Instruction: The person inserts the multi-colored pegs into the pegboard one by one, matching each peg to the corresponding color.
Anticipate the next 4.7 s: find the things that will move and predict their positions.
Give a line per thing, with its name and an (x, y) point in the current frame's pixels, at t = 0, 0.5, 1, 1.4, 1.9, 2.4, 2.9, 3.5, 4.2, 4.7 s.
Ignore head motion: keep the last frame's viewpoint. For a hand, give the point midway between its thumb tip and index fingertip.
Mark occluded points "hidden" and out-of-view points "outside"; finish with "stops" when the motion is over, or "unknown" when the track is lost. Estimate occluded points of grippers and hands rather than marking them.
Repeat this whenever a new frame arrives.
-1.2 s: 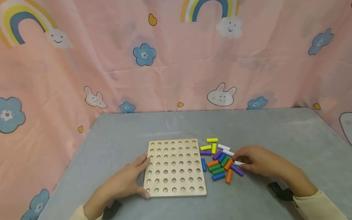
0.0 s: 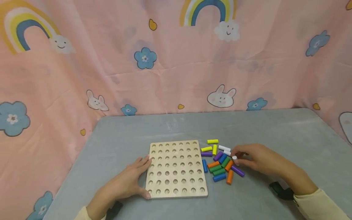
white peg: (235, 159) (219, 152) (199, 150) (181, 143) (161, 141) (153, 142) stops
right hand: (236, 161) (222, 153) (202, 151) (184, 145) (165, 142) (158, 142) (157, 143) (187, 147) (230, 156) (234, 158)

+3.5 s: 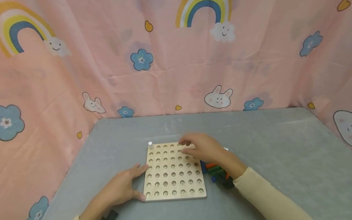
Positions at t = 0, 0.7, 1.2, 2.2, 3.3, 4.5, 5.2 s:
white peg: (227, 154) (227, 154) (229, 156) (234, 159) (232, 154) (219, 151) (182, 142)
right hand: (185, 148) (228, 156) (232, 158) (233, 162) (233, 156) (220, 152) (185, 144)

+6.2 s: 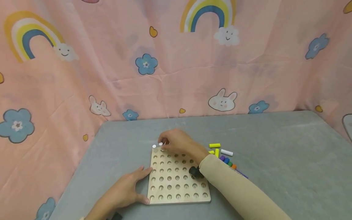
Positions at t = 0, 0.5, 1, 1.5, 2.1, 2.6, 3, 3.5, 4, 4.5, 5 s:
white peg: (227, 153) (227, 153) (227, 153) (227, 153) (226, 152) (229, 155) (228, 152) (228, 151) (232, 152) (231, 152) (216, 144)
right hand: (166, 145) (166, 147) (178, 151) (218, 151) (227, 151) (228, 155) (229, 153) (230, 152) (234, 154) (232, 153) (219, 144)

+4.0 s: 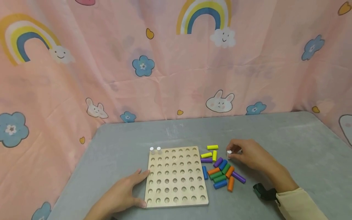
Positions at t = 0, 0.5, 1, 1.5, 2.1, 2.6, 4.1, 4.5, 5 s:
white peg: (229, 153) (228, 153) (214, 146) (200, 144) (179, 144) (169, 146) (166, 149) stops
right hand: (231, 155) (230, 155) (217, 145) (204, 145) (183, 145) (173, 146) (171, 147) (188, 153) (214, 159)

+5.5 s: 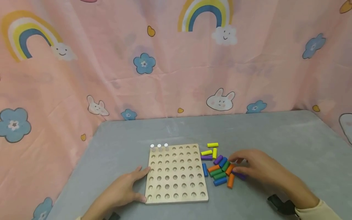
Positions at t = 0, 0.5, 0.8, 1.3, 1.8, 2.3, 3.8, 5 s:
purple peg: (239, 175) (237, 173) (240, 172) (236, 167) (235, 167) (234, 166) (172, 153) (152, 154)
right hand: (234, 168) (239, 175) (240, 175) (236, 170) (236, 169) (235, 169) (176, 154) (156, 153)

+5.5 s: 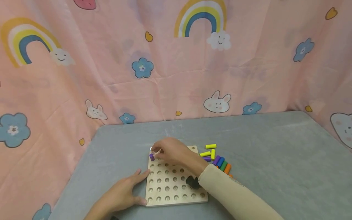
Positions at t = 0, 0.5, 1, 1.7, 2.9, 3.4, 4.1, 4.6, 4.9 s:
purple peg: (217, 160) (217, 160) (217, 160) (217, 161) (217, 156) (216, 156) (182, 150) (165, 152) (158, 153)
right hand: (159, 154) (198, 157) (215, 158) (217, 162) (220, 156) (218, 156) (185, 151) (168, 153) (162, 154)

